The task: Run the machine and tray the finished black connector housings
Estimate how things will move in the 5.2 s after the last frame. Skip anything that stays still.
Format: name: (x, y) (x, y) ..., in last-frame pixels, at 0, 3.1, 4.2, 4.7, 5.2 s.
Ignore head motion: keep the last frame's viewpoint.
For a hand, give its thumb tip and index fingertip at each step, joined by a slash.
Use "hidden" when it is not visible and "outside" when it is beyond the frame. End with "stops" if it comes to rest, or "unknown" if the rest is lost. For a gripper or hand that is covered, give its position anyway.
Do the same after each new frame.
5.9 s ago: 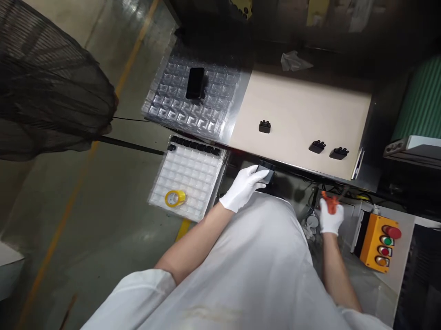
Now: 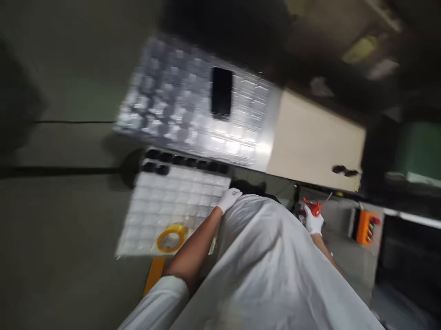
left hand: (238, 186)/(237, 185) (336, 174)/(332, 170) (347, 174)/(332, 172) (346, 176)/(330, 172) (350, 175)/(335, 172)

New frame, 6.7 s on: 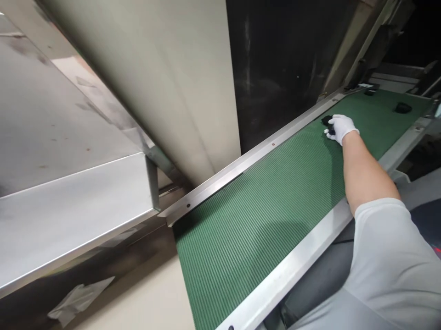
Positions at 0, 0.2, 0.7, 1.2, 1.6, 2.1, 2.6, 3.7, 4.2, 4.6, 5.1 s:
black connector housing: (327, 121) (314, 135) (255, 200) outside hidden hidden hidden hidden hidden hidden hidden
black connector housing: (331, 130) (321, 146) (269, 225) outside outside outside hidden hidden hidden hidden hidden

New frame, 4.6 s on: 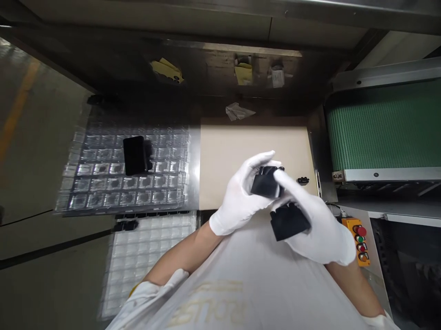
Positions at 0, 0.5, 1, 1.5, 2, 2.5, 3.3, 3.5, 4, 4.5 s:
black connector housing: (267, 182) (271, 184) (262, 175) (264, 181) (263, 187) (264, 179) (254, 184) (250, 176) (250, 185) (260, 197)
black connector housing: (289, 221) (291, 248) (298, 183) (298, 183) (296, 190) (291, 180) (282, 189) (279, 187) (298, 188) (295, 198)
left hand: (286, 198)/(273, 155) (284, 197)/(272, 158) (277, 189)/(270, 160) (284, 195)/(270, 164) (284, 196)/(272, 169) (270, 185)/(277, 162) (253, 200)/(260, 181) (257, 185)/(258, 174) (267, 193)/(251, 180) (279, 215)/(272, 193)
right hand: (287, 223)/(268, 177) (296, 240)/(252, 207) (280, 183)/(297, 163) (279, 183)/(301, 156) (281, 188)/(301, 163) (287, 178)/(292, 167) (270, 197)/(268, 186) (272, 192)/(269, 183) (286, 197)/(294, 182) (285, 208)/(291, 192)

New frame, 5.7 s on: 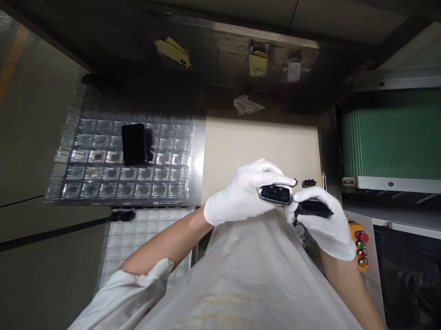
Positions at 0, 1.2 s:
black connector housing: (314, 208) (303, 215)
left hand: (285, 195)/(294, 190) (280, 176)/(290, 181)
right hand: (297, 217)/(299, 200) (295, 216)/(270, 194)

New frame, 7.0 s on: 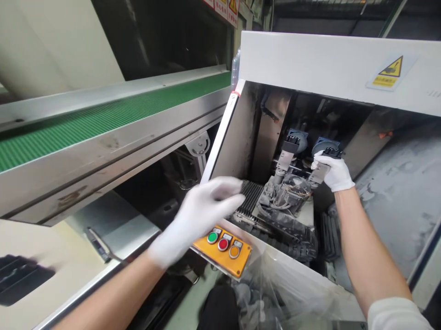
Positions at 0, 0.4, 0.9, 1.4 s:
left hand: (250, 188)/(244, 179) (298, 145)/(296, 150) (303, 152)/(301, 147) (302, 148)/(300, 144)

